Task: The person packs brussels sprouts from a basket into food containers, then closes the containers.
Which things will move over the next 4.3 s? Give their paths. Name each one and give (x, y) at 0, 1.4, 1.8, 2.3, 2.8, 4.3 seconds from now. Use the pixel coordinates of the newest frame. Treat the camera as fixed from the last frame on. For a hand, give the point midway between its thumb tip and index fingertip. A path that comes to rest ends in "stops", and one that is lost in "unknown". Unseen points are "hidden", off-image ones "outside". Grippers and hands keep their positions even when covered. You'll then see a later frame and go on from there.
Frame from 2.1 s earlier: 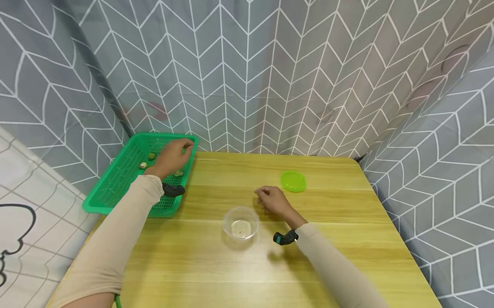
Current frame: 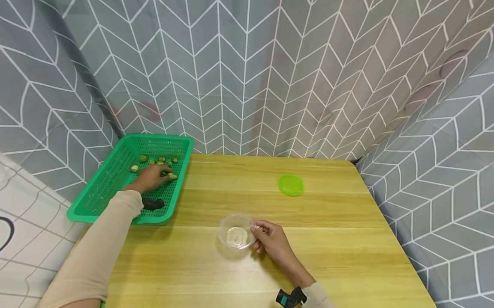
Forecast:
pale green brussels sprout: (171, 176) (188, 178) (208, 191) (226, 209) (240, 220) (245, 232)
left hand: (169, 175) (183, 180) (204, 194) (224, 212) (238, 223) (242, 238)

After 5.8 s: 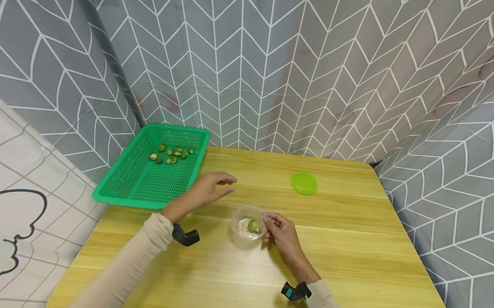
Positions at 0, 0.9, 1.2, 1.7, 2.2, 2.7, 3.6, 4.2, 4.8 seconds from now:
green brussels sprout: (171, 159) (171, 159) (171, 159) (171, 159) (171, 159) (173, 157) (173, 156) (176, 154) (181, 154)
left hand: (233, 187) (181, 161) (174, 159) (171, 157) (170, 156) (171, 157) (170, 157) (171, 156) (175, 155)

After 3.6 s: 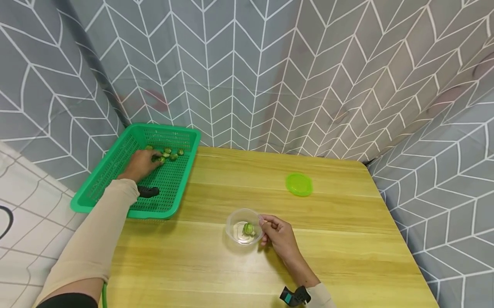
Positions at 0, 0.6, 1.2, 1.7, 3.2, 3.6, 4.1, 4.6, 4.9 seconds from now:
green brussels sprout: (161, 160) (164, 157) (169, 158) (176, 158) (228, 198) (240, 212) (250, 227) (253, 235) (253, 236)
left hand: (158, 159) (159, 158) (163, 158) (172, 160) (227, 199) (241, 215) (250, 230) (253, 239) (253, 241)

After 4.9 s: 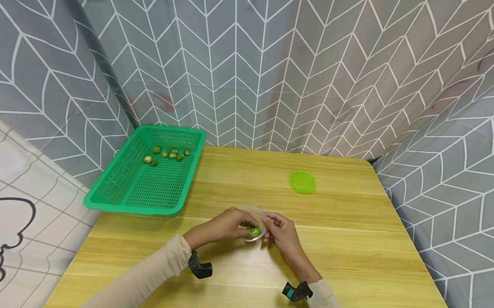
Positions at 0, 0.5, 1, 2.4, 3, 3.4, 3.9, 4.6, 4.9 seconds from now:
green brussels sprout: (255, 231) (255, 232) (247, 228) (239, 227) stops
left hand: (255, 236) (255, 237) (254, 236) (247, 223) (232, 202) (216, 184) (198, 168) (172, 156) (163, 156)

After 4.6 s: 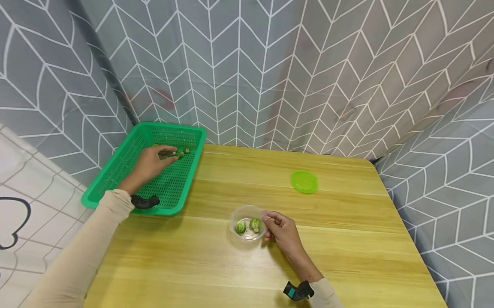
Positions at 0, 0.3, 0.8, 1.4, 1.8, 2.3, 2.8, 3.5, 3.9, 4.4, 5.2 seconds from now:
green brussels sprout: (156, 147) (156, 147) (156, 147) (156, 147) (155, 145) (155, 144) (156, 144) (162, 145) (174, 147) (186, 154) (206, 175)
left hand: (172, 154) (162, 154) (154, 150) (152, 146) (152, 146) (153, 145) (154, 145) (159, 146) (169, 148) (179, 156) (201, 177)

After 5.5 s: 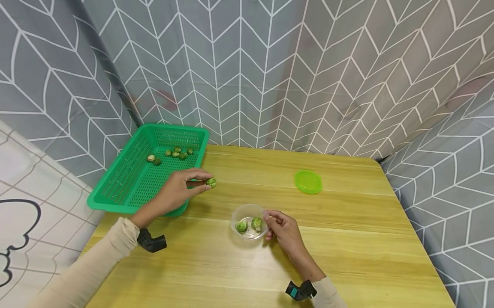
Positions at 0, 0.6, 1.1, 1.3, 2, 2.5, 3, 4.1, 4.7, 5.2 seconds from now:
green brussels sprout: (211, 182) (220, 195) (228, 203) (234, 208) (251, 223) (253, 228) (255, 230) (255, 231) (254, 232) (251, 233)
left hand: (208, 184) (218, 196) (227, 205) (233, 210) (250, 226) (254, 234) (255, 237) (254, 236) (253, 235) (249, 227)

